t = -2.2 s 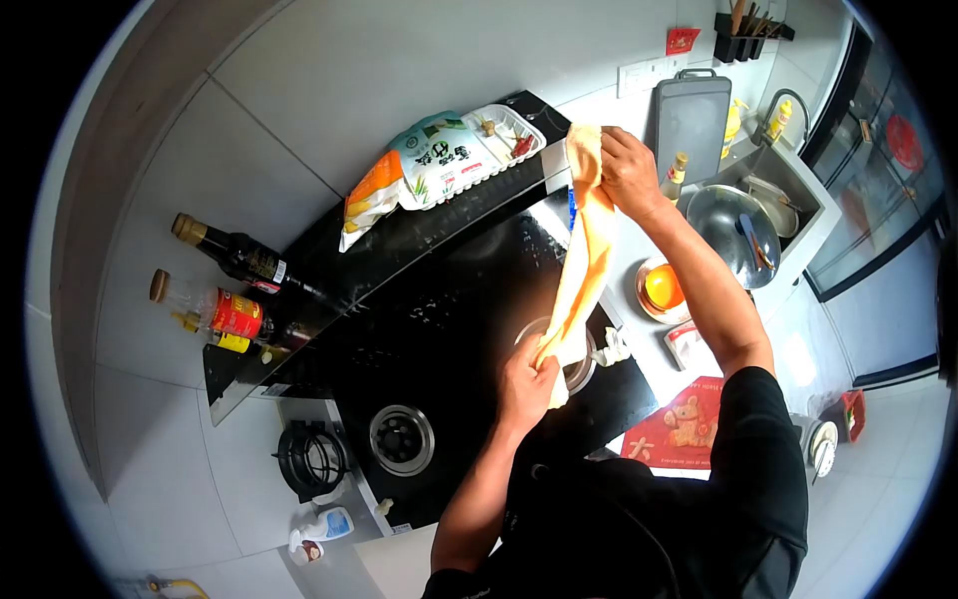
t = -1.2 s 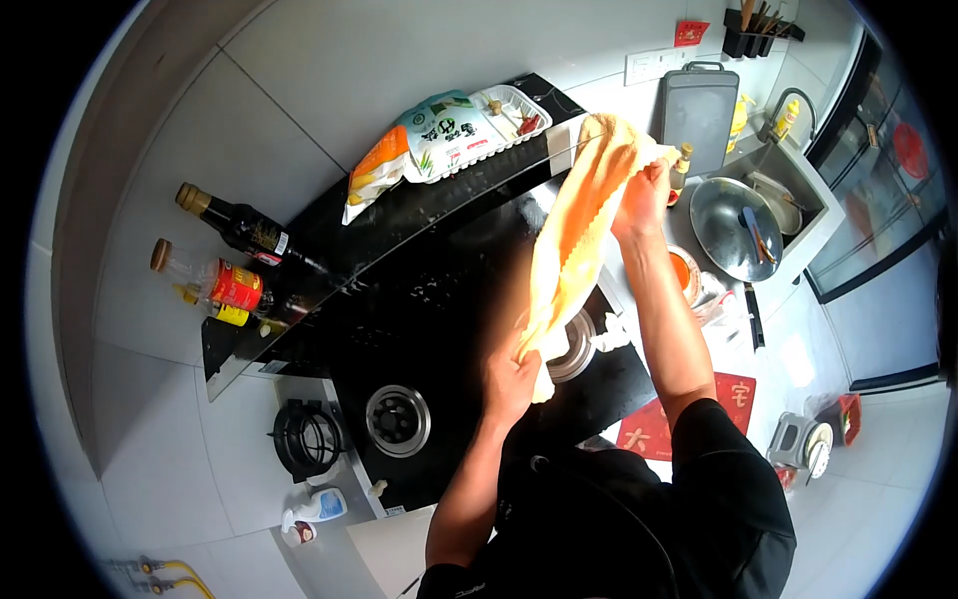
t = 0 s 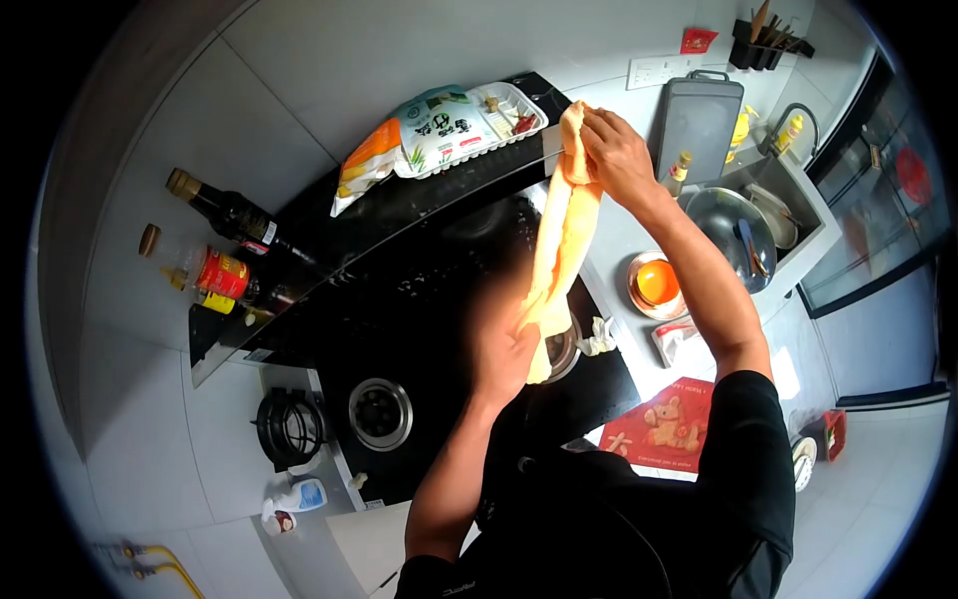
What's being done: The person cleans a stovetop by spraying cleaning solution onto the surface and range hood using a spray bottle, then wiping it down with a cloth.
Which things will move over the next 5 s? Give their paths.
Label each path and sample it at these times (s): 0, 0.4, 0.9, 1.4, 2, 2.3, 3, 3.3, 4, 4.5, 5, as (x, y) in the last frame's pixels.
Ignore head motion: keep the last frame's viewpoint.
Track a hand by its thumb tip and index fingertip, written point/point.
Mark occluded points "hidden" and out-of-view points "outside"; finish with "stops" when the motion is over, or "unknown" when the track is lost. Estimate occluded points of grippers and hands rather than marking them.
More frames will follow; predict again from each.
orange cleaning cloth: (563, 240) (563, 239) (598, 244) (577, 231) (579, 238) (577, 241) (588, 245) (556, 248) (574, 240) (569, 236) (566, 236)
left hand: (531, 321)/(535, 303) (534, 318)/(538, 300) (546, 320)/(551, 302) (549, 318)/(553, 301) (554, 316)/(559, 299) (549, 319)/(555, 302) (539, 332)/(545, 314) (535, 338)/(540, 323) (549, 328)/(554, 313) (552, 324)/(559, 307) (549, 318)/(557, 301)
right hand: (588, 147)/(580, 126) (591, 143)/(589, 129) (647, 143)/(630, 136) (572, 112)/(571, 123) (577, 120)/(578, 133) (573, 120)/(571, 131) (635, 134)/(617, 135) (598, 151)/(587, 143) (581, 125)/(576, 130) (564, 129)/(569, 124) (578, 128)/(569, 130)

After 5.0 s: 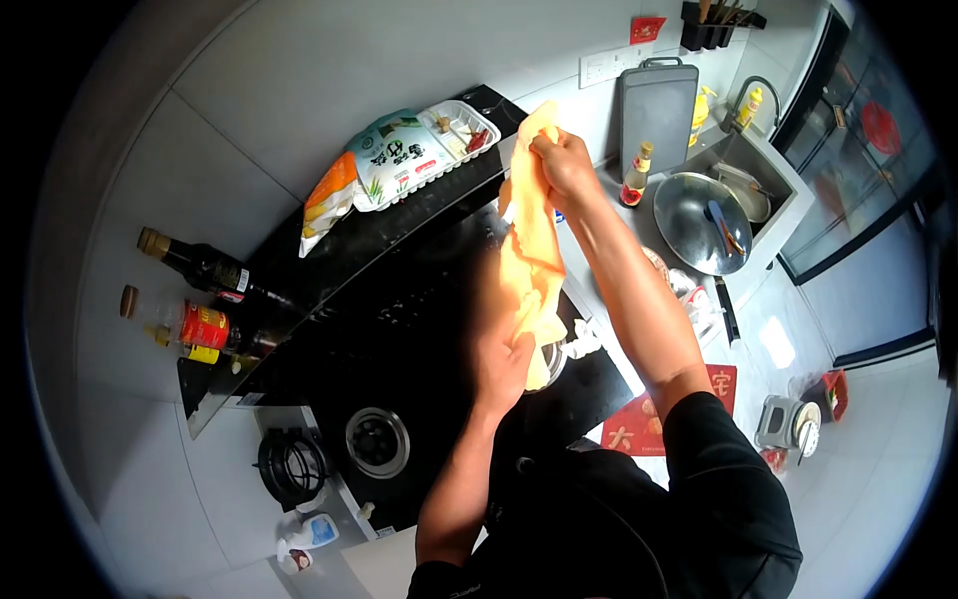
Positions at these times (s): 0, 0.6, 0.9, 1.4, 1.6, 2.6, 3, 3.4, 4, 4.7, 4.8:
orange cleaning cloth: (531, 247) (536, 277) (542, 271) (432, 320) (369, 364) (299, 404) (382, 355) (277, 437) (237, 483) (315, 405) (324, 404)
left hand: (525, 331)/(531, 314) (517, 351)/(521, 338) (500, 363)/(502, 342) (428, 421)/(428, 407) (385, 455)/(379, 439) (342, 487)/(338, 477) (379, 443)/(375, 432) (323, 507)/(315, 495) (288, 534)/(286, 525) (336, 482)/(333, 471) (343, 479)/(340, 466)
right hand: (531, 136)/(522, 139) (555, 191)/(538, 203) (599, 178)/(574, 169) (472, 204)/(448, 190) (386, 265)/(370, 251) (288, 335)/(274, 326) (433, 240)/(403, 225) (258, 367)/(245, 356) (197, 438)/(193, 435) (332, 326)/(318, 320) (345, 319)/(328, 316)

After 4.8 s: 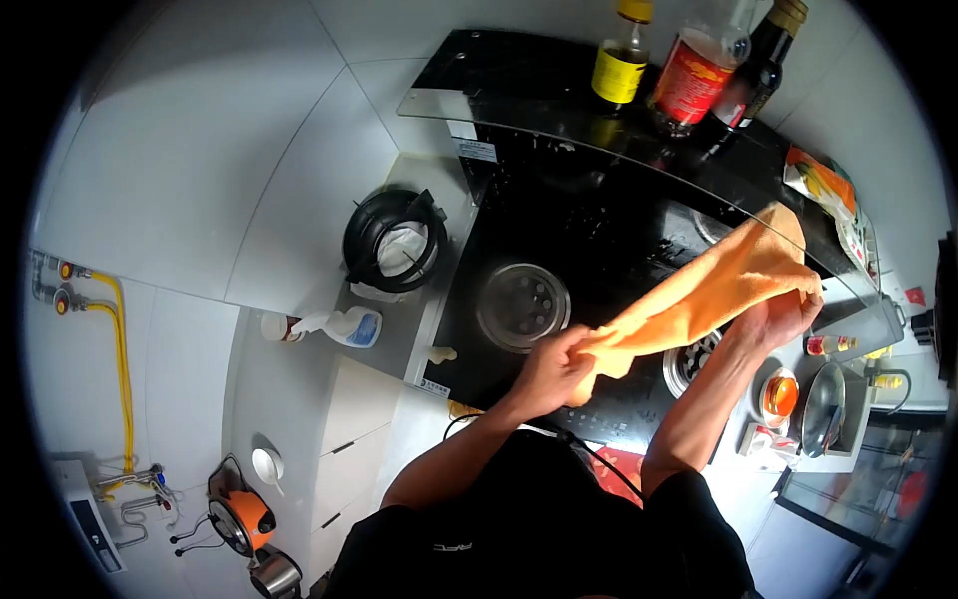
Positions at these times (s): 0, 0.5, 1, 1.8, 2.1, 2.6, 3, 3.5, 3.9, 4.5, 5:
orange cleaning cloth: (700, 292) (471, 236) (498, 228) (801, 342) (695, 289) (413, 233) (401, 233) (408, 236) (403, 241) (437, 252) (685, 335)
left hand: (595, 357)/(600, 340) (458, 350)/(462, 335) (477, 332)/(483, 319) (730, 386)/(729, 380) (578, 360)/(582, 344) (386, 352)/(389, 337) (382, 350)/(386, 328) (398, 353)/(402, 338) (408, 354)/(412, 335) (452, 359)/(456, 345) (534, 373)/(544, 364)
right hand: (813, 288)/(807, 268) (518, 133)/(513, 118) (558, 134)/(558, 125) (868, 324)/(864, 305) (803, 260)/(794, 233) (459, 129)/(450, 105) (443, 145)/(431, 111) (433, 134)/(421, 110) (422, 124)/(407, 100) (463, 140)/(461, 117) (794, 339)/(774, 269)

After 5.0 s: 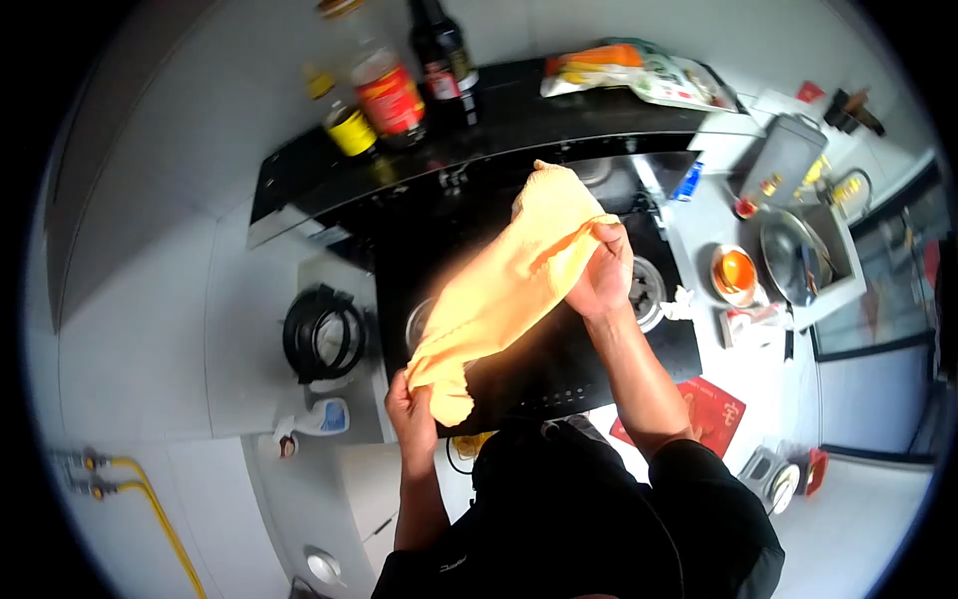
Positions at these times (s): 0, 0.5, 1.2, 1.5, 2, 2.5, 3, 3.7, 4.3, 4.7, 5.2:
orange cleaning cloth: (509, 285) (581, 252) (370, 294) (336, 304) (523, 234) (433, 258) (316, 308) (383, 276) (320, 305) stops
left hand: (426, 381)/(428, 370) (469, 375)/(470, 353) (396, 382)/(394, 369) (381, 377)/(378, 367) (497, 343)/(495, 334) (454, 366)/(449, 353) (371, 385)/(366, 373) (407, 366)/(401, 356) (365, 378)/(360, 367) (370, 374)/(366, 365) (369, 375)/(366, 374)
right hand: (604, 220)/(553, 176) (646, 203)/(638, 172) (328, 249)/(333, 233) (291, 254)/(271, 232) (546, 172)/(530, 150) (426, 197)/(414, 179) (268, 258)/(257, 247) (356, 214)/(345, 202) (281, 250)/(272, 241) (263, 256)/(255, 248) (266, 256)/(257, 244)

